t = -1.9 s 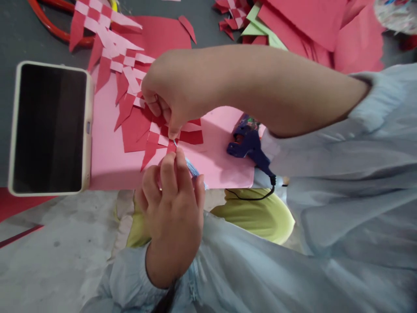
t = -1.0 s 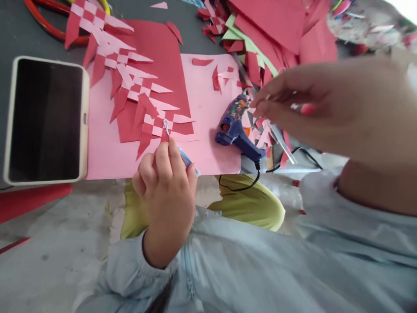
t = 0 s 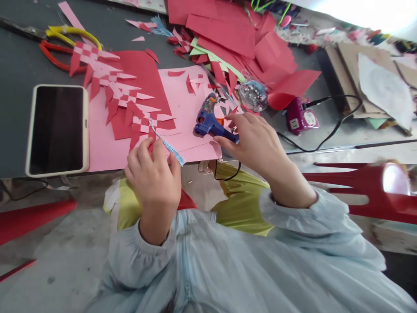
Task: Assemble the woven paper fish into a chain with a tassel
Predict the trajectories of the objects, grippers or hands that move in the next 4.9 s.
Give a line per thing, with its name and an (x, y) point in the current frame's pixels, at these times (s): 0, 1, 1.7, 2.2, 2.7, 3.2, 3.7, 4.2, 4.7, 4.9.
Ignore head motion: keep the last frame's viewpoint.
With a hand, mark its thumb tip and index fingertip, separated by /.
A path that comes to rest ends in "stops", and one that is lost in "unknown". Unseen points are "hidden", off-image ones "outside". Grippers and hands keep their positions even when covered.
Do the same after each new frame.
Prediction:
blue hot glue gun: (208, 122) (222, 99) (198, 115) (194, 115) (194, 114) (182, 141) (183, 158) (182, 159) (187, 159) (187, 159)
light blue tassel: (171, 150) (174, 155) (174, 155) (174, 155) (168, 151) (164, 144) hidden hidden hidden hidden
left hand: (168, 156)/(163, 142) (165, 162)/(165, 140) (167, 164)/(165, 144) (167, 166)/(166, 143) (165, 163)/(163, 146) (181, 159)/(179, 156) (185, 173)/(164, 186) (183, 175)/(160, 194) (184, 179)/(160, 204) (183, 178)/(159, 205)
right hand: (214, 136)/(222, 120) (233, 112)/(223, 123) (219, 125)/(218, 146) (215, 124)/(214, 146) (218, 122)/(200, 139) (202, 163)/(190, 154) (200, 182)/(187, 158) (202, 182)/(182, 149) (207, 185)/(187, 148) (207, 184)/(188, 146)

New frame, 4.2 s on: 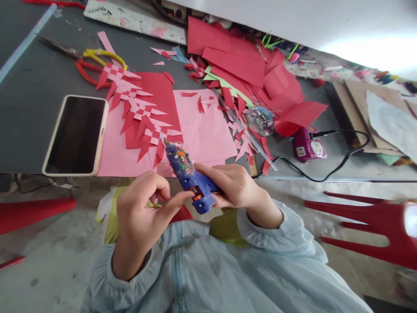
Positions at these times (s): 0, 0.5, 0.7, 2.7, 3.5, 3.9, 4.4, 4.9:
blue hot glue gun: (189, 176) (193, 177) (193, 177) (224, 145) (219, 145) (219, 145) (206, 158) (193, 173)
left hand: (187, 190)/(163, 206) (188, 194)/(162, 216) (187, 193)/(161, 217) (181, 177)/(184, 174) (181, 177)/(184, 173) (181, 177)/(185, 173) (180, 174)/(181, 174) (194, 184)/(162, 207)
right hand: (205, 200)/(189, 164) (210, 203)/(194, 165) (210, 203)/(195, 164) (227, 154)/(217, 164) (220, 155)/(218, 169) (220, 154)/(215, 165) unknown

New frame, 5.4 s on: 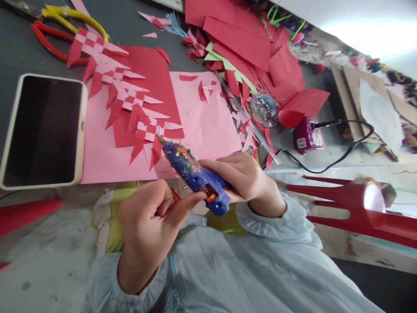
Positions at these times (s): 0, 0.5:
left hand: (196, 191)/(157, 222) (194, 192)/(161, 233)

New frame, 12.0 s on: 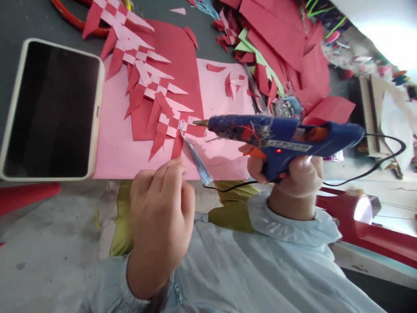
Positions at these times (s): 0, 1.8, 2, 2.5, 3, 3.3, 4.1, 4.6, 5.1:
blue hot glue gun: hidden (363, 180) (312, 170) (295, 151) (306, 144) (317, 147) (309, 161) stops
light blue tassel: (199, 163) (199, 163) (199, 163) (199, 163) (199, 163) (199, 163) (196, 156) (196, 187) (203, 199)
red and pink woven paper fish chain: (145, 75) (145, 75) (145, 75) (145, 75) (145, 75) (145, 75) (147, 77) (154, 102) (167, 115)
left hand: (177, 182)/(187, 169) (168, 174)/(183, 174) (176, 174)/(191, 174) (213, 184)/(231, 192) (298, 198)/(302, 197) (329, 199)/(312, 202) (113, 211)/(125, 207) (137, 210)/(146, 206) (172, 190)/(178, 180)

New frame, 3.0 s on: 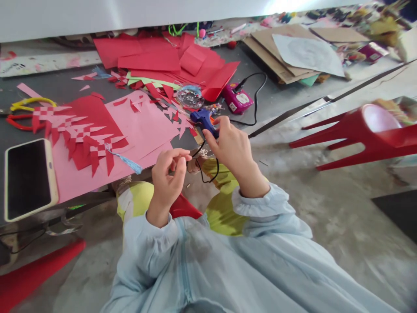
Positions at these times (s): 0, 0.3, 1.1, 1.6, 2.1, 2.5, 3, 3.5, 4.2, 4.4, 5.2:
blue hot glue gun: (203, 118) (205, 117) (201, 129) stops
light blue tassel: (130, 163) (130, 163) (130, 165) (131, 184) (144, 190) (149, 193) (138, 193) (138, 193) hidden hidden hidden
red and pink woven paper fish chain: (74, 134) (74, 134) (79, 140) (81, 152) (92, 154) (95, 153) (94, 155) (94, 155) (104, 171) stops
left hand: (182, 159)/(190, 156) (193, 150)/(199, 156) (70, 217)/(83, 214) (86, 212)/(97, 210) (114, 193)/(120, 186) (117, 190)/(123, 184) (99, 198)/(108, 197) (105, 199)/(116, 204) (143, 199)/(144, 204) (145, 197)/(145, 202) (83, 179)/(88, 177)
right hand: (203, 131)/(213, 126) (216, 133)/(217, 134) (138, 177)/(138, 170) (148, 189)/(141, 188) (160, 197)/(152, 198) (161, 204)/(156, 204) (161, 194)/(159, 192) (145, 188)/(146, 186) (93, 175)/(102, 162) (96, 182)/(104, 163) (102, 165)/(108, 163)

